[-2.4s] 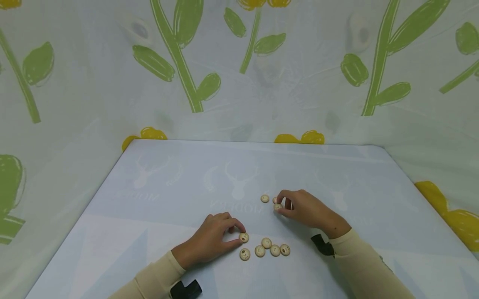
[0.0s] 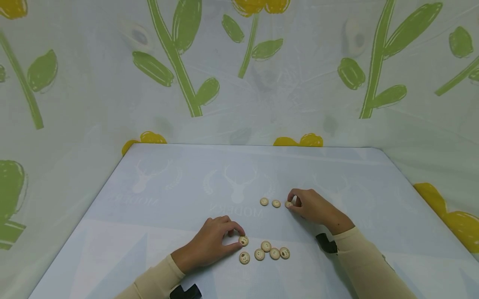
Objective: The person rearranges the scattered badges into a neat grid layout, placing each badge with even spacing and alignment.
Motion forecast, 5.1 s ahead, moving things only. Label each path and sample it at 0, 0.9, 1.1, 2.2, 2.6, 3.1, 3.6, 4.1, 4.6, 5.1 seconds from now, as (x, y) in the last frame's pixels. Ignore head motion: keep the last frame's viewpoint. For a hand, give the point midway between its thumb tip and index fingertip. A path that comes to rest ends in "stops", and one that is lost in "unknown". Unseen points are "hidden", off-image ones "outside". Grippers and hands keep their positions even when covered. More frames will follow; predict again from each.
right hand: (287, 207) (287, 207) (287, 206) (268, 228) (263, 241) (263, 248) (263, 250) (262, 250) (261, 249) (262, 246)

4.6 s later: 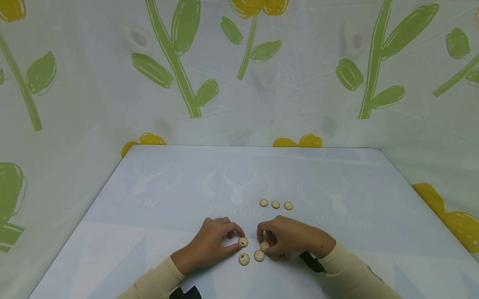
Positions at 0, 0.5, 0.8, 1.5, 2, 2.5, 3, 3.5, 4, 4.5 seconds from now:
round cream badge: (264, 246) (265, 243) (265, 237) (274, 229) (285, 221) (288, 218) stops
right hand: (261, 250) (261, 247) (262, 241) (272, 233) (284, 224) (286, 221) stops

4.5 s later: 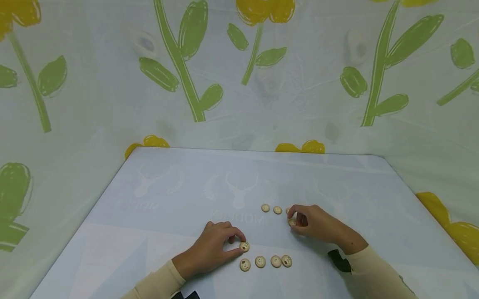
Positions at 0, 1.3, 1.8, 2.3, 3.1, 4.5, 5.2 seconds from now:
right hand: (289, 226) (284, 254) (285, 256) (284, 259) (285, 262) (284, 263) (281, 260)

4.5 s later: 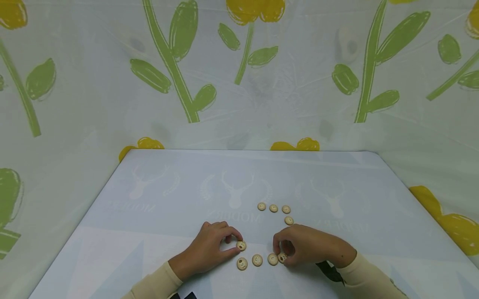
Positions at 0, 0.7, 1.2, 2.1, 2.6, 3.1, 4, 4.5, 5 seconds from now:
round cream badge with dark spot: (282, 257) (279, 254) (275, 251) (273, 251) (273, 252) (273, 253) (272, 254) (270, 254) (269, 246)
right hand: (280, 261) (277, 258) (273, 255) (270, 256) (270, 257) (271, 257) (269, 258) (268, 258) (266, 252)

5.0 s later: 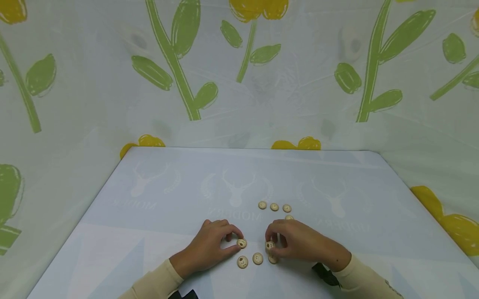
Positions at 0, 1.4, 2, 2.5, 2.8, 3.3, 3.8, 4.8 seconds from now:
round cream badge with dark spot: (269, 245) (277, 225) stops
right hand: (266, 251) (273, 228) stops

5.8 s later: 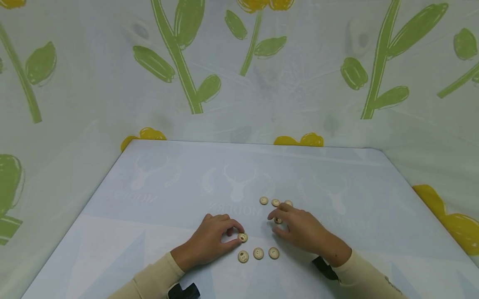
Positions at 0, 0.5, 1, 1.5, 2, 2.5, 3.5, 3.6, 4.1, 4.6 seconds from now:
round cream badge: (274, 252) (274, 252) (274, 252) (273, 253) (273, 252) (269, 250) (263, 227) (262, 225) (262, 216) (261, 213)
right hand: (270, 228) (269, 230) (267, 250) (269, 256) (271, 256) (267, 252) (260, 230) (260, 228) (258, 219) (258, 215)

